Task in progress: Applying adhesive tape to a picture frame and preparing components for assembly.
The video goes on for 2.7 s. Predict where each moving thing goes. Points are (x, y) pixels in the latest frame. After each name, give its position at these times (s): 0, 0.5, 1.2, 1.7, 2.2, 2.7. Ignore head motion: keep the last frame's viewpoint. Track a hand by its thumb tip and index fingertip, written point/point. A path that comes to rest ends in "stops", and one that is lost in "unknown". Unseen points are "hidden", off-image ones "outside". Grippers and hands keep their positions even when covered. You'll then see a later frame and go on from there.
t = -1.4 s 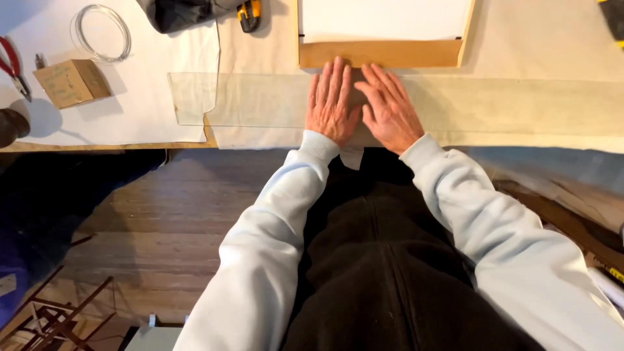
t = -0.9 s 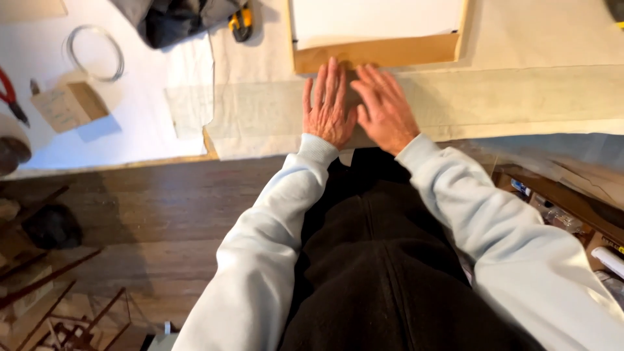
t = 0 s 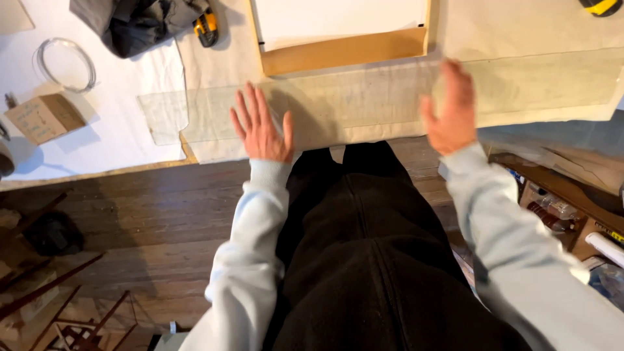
left hand: (287, 121)/(260, 95) (254, 151)/(267, 137) (273, 100)/(264, 93) (263, 77)/(261, 78) stops
right hand: (429, 101)/(445, 72) (424, 136)/(424, 126) (404, 70)/(409, 65) (407, 57)/(410, 54) (323, 68)/(324, 65) (285, 73)/(284, 70)

